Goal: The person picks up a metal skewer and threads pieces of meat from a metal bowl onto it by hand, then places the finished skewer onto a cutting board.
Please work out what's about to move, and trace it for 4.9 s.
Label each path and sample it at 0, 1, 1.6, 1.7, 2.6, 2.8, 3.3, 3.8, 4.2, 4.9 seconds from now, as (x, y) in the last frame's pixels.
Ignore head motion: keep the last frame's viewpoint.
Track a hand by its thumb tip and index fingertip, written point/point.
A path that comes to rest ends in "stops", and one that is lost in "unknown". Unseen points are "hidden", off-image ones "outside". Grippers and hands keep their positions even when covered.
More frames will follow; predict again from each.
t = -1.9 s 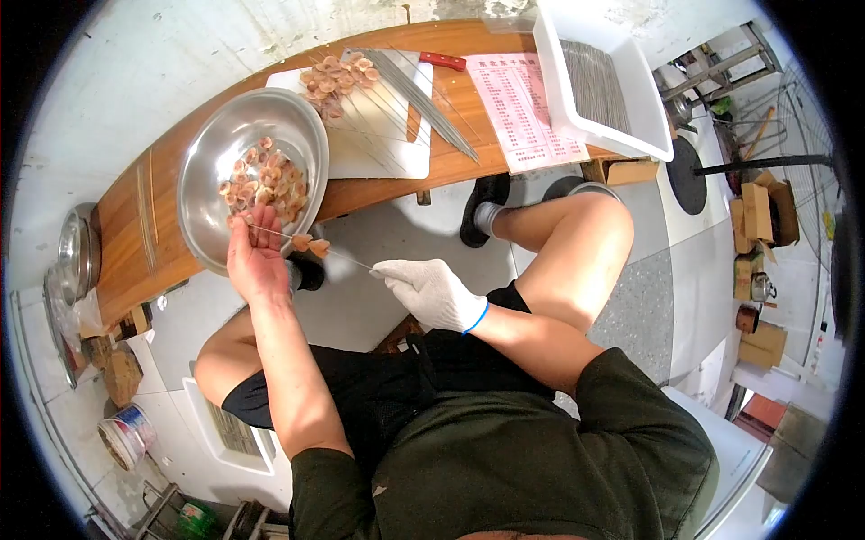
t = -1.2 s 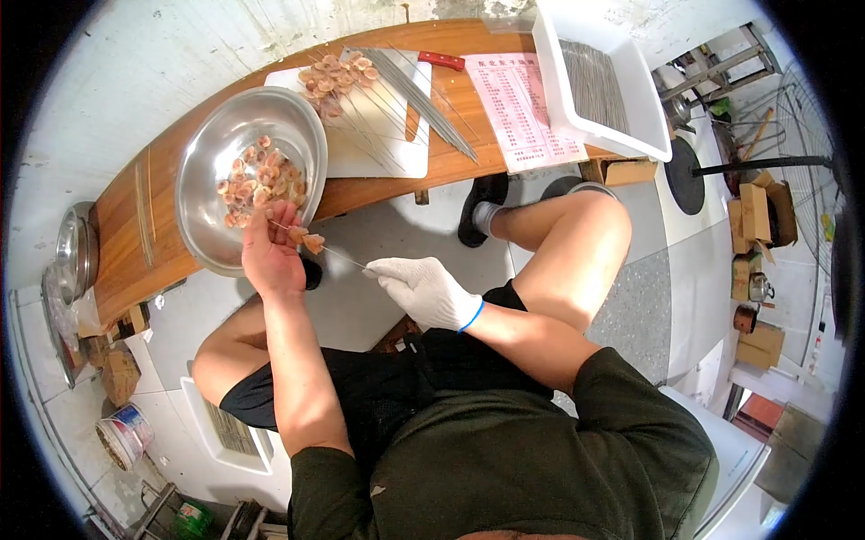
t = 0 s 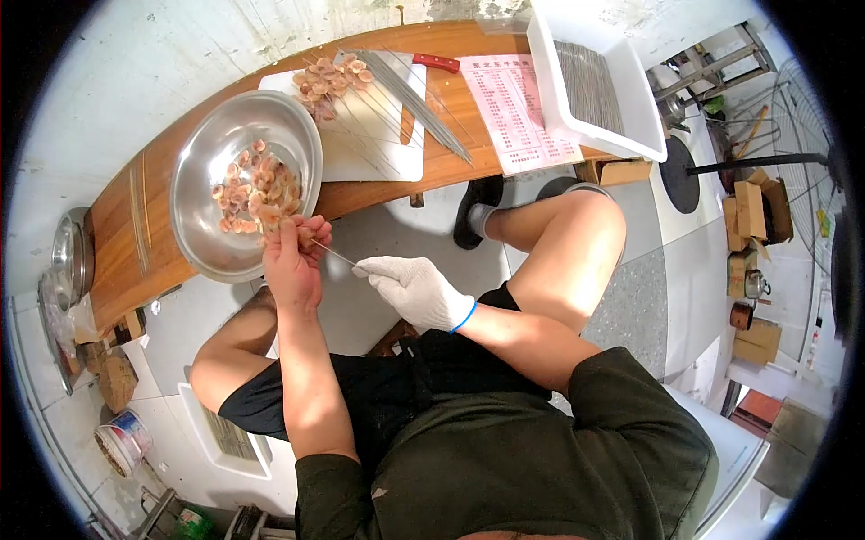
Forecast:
metal skewer with meat slices: (314, 242) (316, 235) (333, 198) (334, 197) (337, 196) (335, 199) (333, 202) (336, 204) (319, 228) (312, 243)
round meat slice: (281, 219) (290, 219) (309, 180) (309, 180) (314, 179) (311, 182) (309, 185) (310, 186) (290, 214) (279, 226)
round meat slice: hidden hidden hidden hidden hidden hidden (252, 217) (240, 212) (231, 206) (238, 211)
left hand: (283, 221)/(301, 218) (300, 220)/(310, 213) (272, 237)/(264, 234) (269, 233)/(260, 230) (220, 211)/(220, 215) (233, 222)/(231, 223) (257, 220)/(251, 219) (241, 212)/(243, 211) (228, 213)/(231, 200) (229, 218)/(239, 202)
right hand: (375, 281)/(365, 270) (378, 278)/(366, 269) (397, 254)/(385, 246) (397, 252)/(384, 244) (398, 248)/(386, 242) (395, 250)/(383, 243) (394, 251)/(382, 244) (397, 252)/(384, 244) (389, 271)/(377, 262) (387, 280)/(375, 269)

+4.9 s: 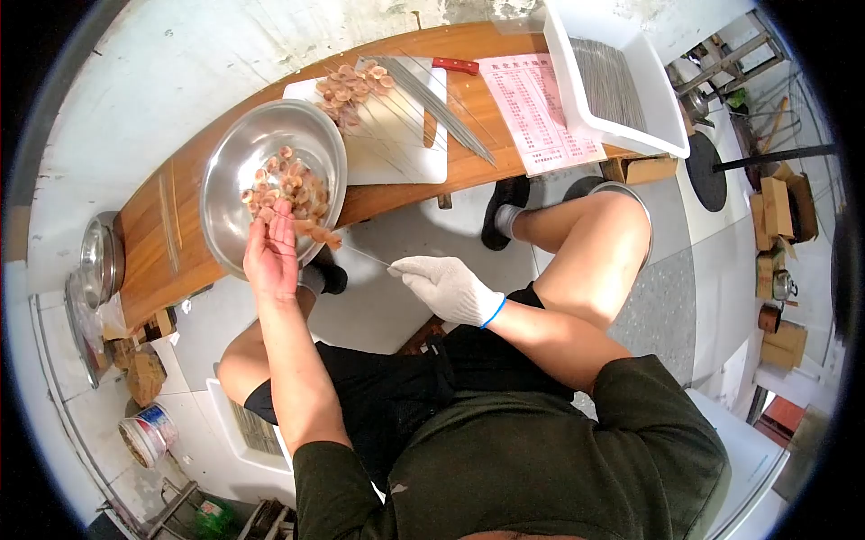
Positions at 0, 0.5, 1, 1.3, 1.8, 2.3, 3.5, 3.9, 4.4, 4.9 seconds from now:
round meat slice: (305, 228) (305, 228) (306, 237) (304, 243) (306, 242) (306, 239) (308, 232) (314, 227) (312, 217) (312, 210)
round meat slice: (266, 215) (266, 214) (257, 220) (255, 218) (256, 216) (257, 214) (273, 213) (285, 204) stops
left hand: (258, 221)/(267, 206) (260, 222)/(269, 207) (250, 225)/(261, 210) (247, 225)/(258, 210) (247, 223)/(258, 208) (249, 221)/(258, 208) (268, 214)/(277, 204) (282, 209)/(293, 203) (276, 212)/(295, 196) (282, 215)/(300, 195)

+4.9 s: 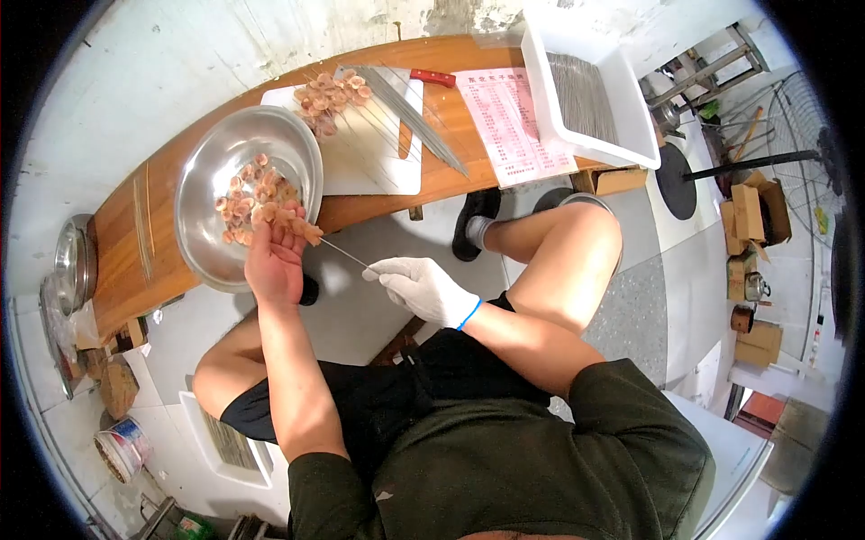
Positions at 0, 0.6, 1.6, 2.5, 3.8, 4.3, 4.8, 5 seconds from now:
metal skewer with meat slices: (319, 238) (349, 149) hidden hidden hidden hidden hidden hidden
round meat slice: (289, 219) (318, 124) hidden hidden hidden hidden hidden hidden
round meat slice: (265, 212) (307, 114) hidden hidden hidden hidden hidden hidden
left hand: (258, 223)/(277, 204) (246, 211)/(255, 202) (226, 221)/(234, 213) (237, 212)/(246, 207) (315, 187)/(323, 190) (318, 197)/(327, 202) (282, 214)/(290, 213) (212, 226)/(211, 228)
right hand: (385, 280)/(371, 280) (392, 186)/(382, 184) (435, 137)/(441, 132) (443, 132)/(441, 145) (450, 147)/(452, 153) (393, 247)/(381, 239) (399, 263)/(385, 258) (406, 259)/(391, 253)

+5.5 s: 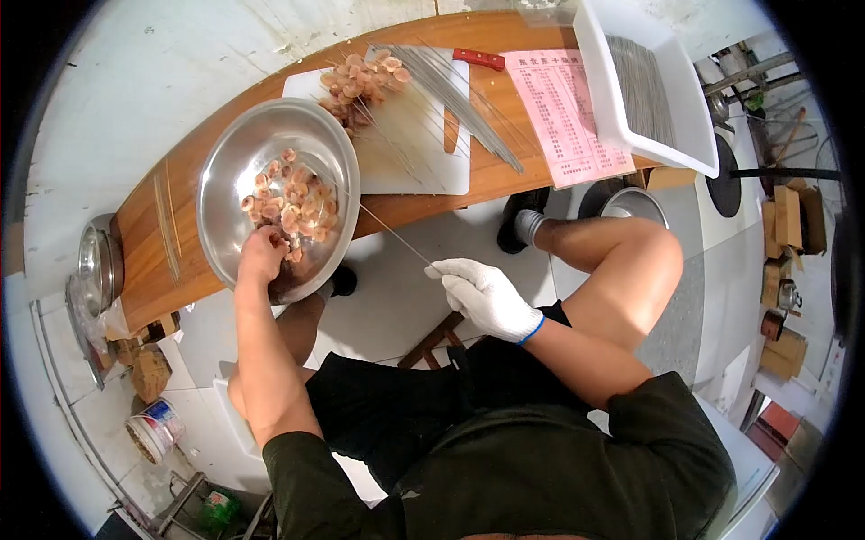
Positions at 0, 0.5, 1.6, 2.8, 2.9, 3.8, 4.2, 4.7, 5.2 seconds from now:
second metal skewer: (383, 224) (373, 239) (352, 284) (357, 285) (358, 285) (357, 292) (355, 291) (352, 299) (356, 309)
round meat slice: (277, 239) (261, 221) (253, 249) (258, 248) (259, 247) (265, 243) (267, 245) (258, 249) (261, 252)
left hand: (282, 247)/(276, 239) (268, 225)/(262, 218) (244, 260)/(252, 244) (245, 254)/(258, 241) (247, 254)/(259, 240) (257, 247)/(268, 238) (261, 249)/(273, 241) (248, 252)/(262, 242) (249, 255)/(264, 244)
right hand: (449, 283)/(434, 279) (442, 289)/(428, 282) (447, 320)/(434, 303) (449, 320)/(436, 306) (449, 319)/(437, 306) (444, 331)/(432, 316) (442, 330)/(430, 319) (443, 343)/(428, 333) (445, 356)/(430, 343)

